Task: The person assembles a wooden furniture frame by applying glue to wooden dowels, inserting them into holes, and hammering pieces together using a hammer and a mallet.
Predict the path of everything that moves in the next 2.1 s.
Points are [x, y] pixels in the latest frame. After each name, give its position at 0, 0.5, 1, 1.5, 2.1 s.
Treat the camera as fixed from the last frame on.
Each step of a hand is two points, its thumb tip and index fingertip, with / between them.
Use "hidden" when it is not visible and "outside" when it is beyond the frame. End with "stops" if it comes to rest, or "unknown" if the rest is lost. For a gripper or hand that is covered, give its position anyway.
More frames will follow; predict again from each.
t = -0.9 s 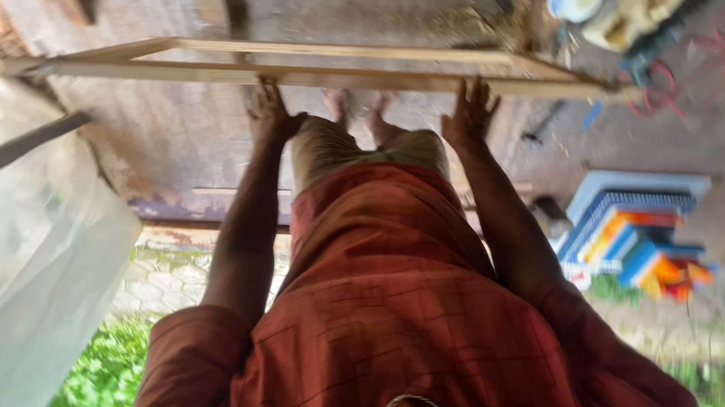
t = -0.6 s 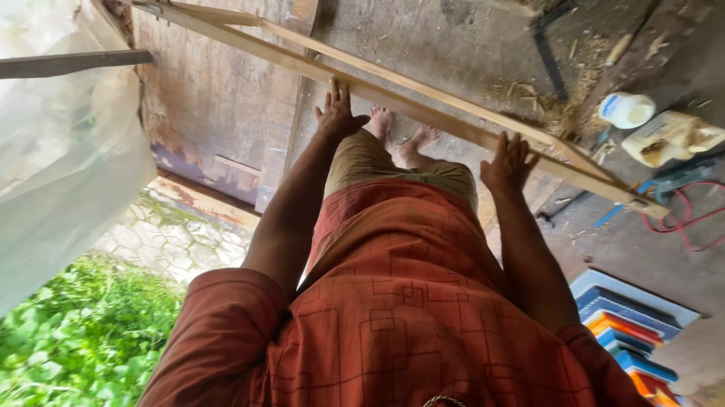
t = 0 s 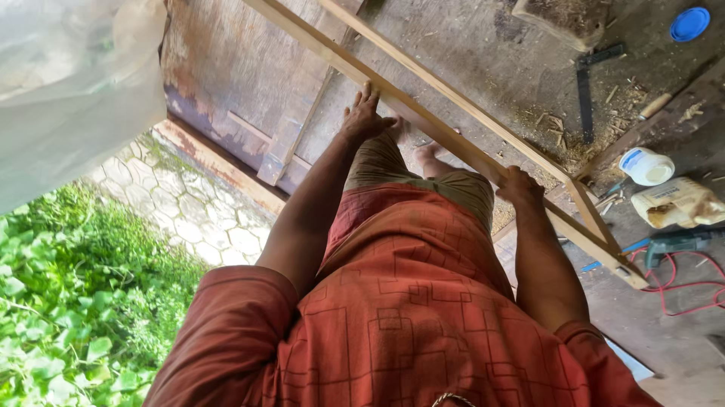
long rectangular wooden frame: [421, 118] [399, 96] [331, 28] outside outside
left hand: [393, 124]/[373, 85] [350, 55]/[345, 50] outside/[316, 1] outside outside
right hand: [496, 193]/[507, 173] [490, 202]/[502, 177] [442, 163]/[452, 138] [370, 37]/[400, 16] outside

